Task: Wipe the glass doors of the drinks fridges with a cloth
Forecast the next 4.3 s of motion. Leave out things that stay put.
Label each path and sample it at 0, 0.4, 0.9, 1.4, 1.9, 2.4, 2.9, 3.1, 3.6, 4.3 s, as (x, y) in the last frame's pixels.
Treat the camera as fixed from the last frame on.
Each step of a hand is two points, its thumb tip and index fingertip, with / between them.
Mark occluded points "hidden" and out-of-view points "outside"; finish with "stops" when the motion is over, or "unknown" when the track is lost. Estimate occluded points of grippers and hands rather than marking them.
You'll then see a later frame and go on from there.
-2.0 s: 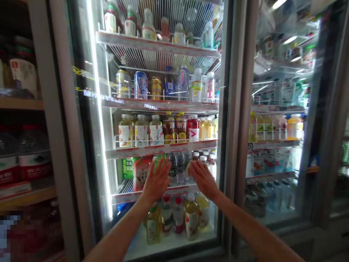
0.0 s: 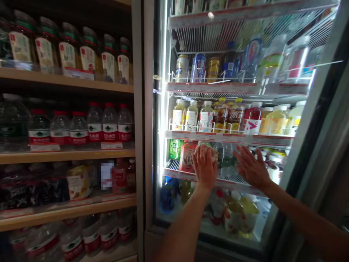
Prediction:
small whitish cloth: (207, 151) (180, 157) (187, 163) (196, 169) (199, 163) (198, 161) (187, 149) (185, 147) (198, 149) (177, 138)
left hand: (214, 163)/(208, 150) (187, 166)/(186, 156) (188, 172)/(192, 163) (192, 175)/(199, 168) (194, 170)/(202, 164) (194, 167)/(201, 161) (189, 157)/(192, 148) (192, 156)/(194, 146) (196, 157)/(200, 148) (187, 148)/(185, 137)

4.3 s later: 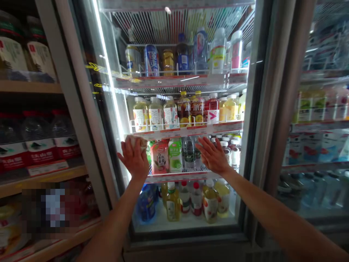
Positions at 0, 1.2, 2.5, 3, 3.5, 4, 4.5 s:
small whitish cloth: (136, 143) (182, 143) (233, 130) (233, 145) (209, 169) (188, 151) (179, 170)
left hand: (150, 151)/(146, 140) (180, 149)/(187, 140) (235, 148)/(245, 138) (230, 160)/(243, 155) (206, 171)/(217, 168) (186, 166)/(196, 161) (174, 174)/(185, 169)
right hand: (202, 154)/(195, 145) (214, 156)/(213, 142) (253, 159)/(259, 143) (255, 161)/(261, 145) (233, 164)/(235, 149) (214, 165)/(213, 150) (202, 165)/(199, 151)

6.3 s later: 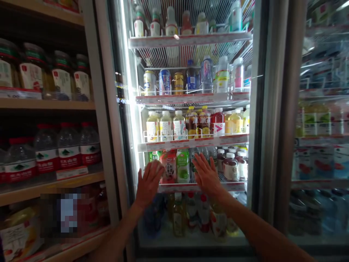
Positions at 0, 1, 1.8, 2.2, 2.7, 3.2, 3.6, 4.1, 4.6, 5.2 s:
small whitish cloth: (156, 168) (143, 169) (168, 158) (171, 153) (170, 145) (160, 139) (188, 151) (198, 151) (221, 162) (232, 167)
left hand: (152, 174)/(157, 165) (149, 176)/(149, 165) (166, 163)/(171, 153) (168, 160)/(174, 150) (173, 155)/(175, 145) (172, 149)/(171, 138) (190, 160)/(193, 149) (182, 170)/(170, 155) (184, 173)/(174, 158) (184, 183)/(177, 168)
right hand: (197, 172)/(191, 160) (208, 172)/(204, 158) (211, 172)/(211, 158) (212, 172)/(212, 157) (217, 172)/(217, 157) (223, 171)/(222, 157) (215, 172)/(210, 158) (204, 164)/(199, 155) (222, 172)/(218, 162) (224, 180)/(228, 167)

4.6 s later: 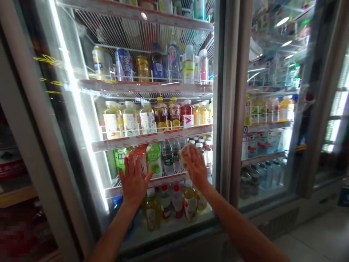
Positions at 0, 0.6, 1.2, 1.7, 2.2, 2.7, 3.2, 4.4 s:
small whitish cloth: (188, 154) (197, 156) (181, 166) (206, 168) (187, 160) (165, 173) (128, 205) (157, 188)
left hand: (152, 170)/(138, 156) (153, 179)/(143, 166) (152, 181)/(144, 167) (152, 184)/(146, 170) (148, 197)/(147, 182) (132, 214)/(135, 196) (103, 222)/(104, 202) (125, 209)/(124, 192)
right hand: (190, 163)/(185, 153) (191, 170)/(194, 157) (186, 181)/(181, 168) (202, 179)/(203, 166) (185, 183)/(180, 169) (169, 195)/(159, 181) (137, 213)/(120, 203) (162, 201)/(151, 187)

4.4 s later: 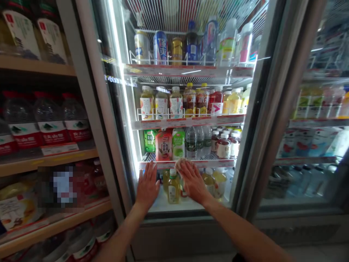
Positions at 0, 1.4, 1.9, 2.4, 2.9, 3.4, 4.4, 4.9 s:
small whitish cloth: (182, 167) (228, 161) (241, 153) (236, 138) (234, 125) (239, 115) (219, 114) (197, 117)
left hand: (156, 178)/(156, 164) (185, 155)/(188, 142) (185, 151)/(190, 140) (186, 133)/(184, 118) (184, 133)/(182, 118) (184, 133)/(182, 119) (183, 133)/(182, 119) (174, 126)/(171, 110)
right hand: (186, 178)/(178, 165) (225, 165)/(224, 155) (234, 156)/(242, 145) (229, 140)/(236, 129) (233, 126)/(238, 113) (227, 121)/(234, 107) (211, 121)/(216, 107) (199, 124)/(198, 111)

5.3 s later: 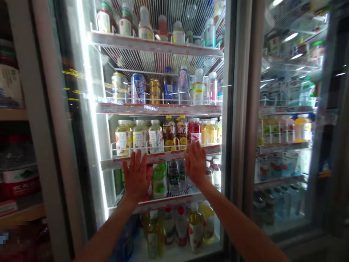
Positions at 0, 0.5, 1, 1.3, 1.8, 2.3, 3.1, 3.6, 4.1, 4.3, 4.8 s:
small whitish cloth: (192, 151) (180, 149) (162, 157) (159, 156) (122, 156) (110, 146) (125, 132) (143, 129) (167, 124) (161, 109) (206, 112)
left hand: (152, 167)/(147, 155) (159, 170)/(156, 158) (160, 165)/(162, 155) (163, 165)/(162, 153) (132, 162)/(127, 150) (124, 151)/(117, 139) (132, 138)/(128, 127) (146, 135)/(145, 123) (169, 131)/(171, 119) (171, 120)/(168, 106) (212, 122)/(216, 112)
right hand: (190, 157)/(191, 145) (176, 160)/(180, 143) (195, 155)/(199, 141) (190, 158)/(191, 145) (190, 157)/(191, 145) (190, 158)/(190, 145) (199, 146)/(202, 132) (199, 146)/(202, 133) (207, 143)/(212, 129) (215, 140)/(222, 126) (238, 139)/(246, 123)

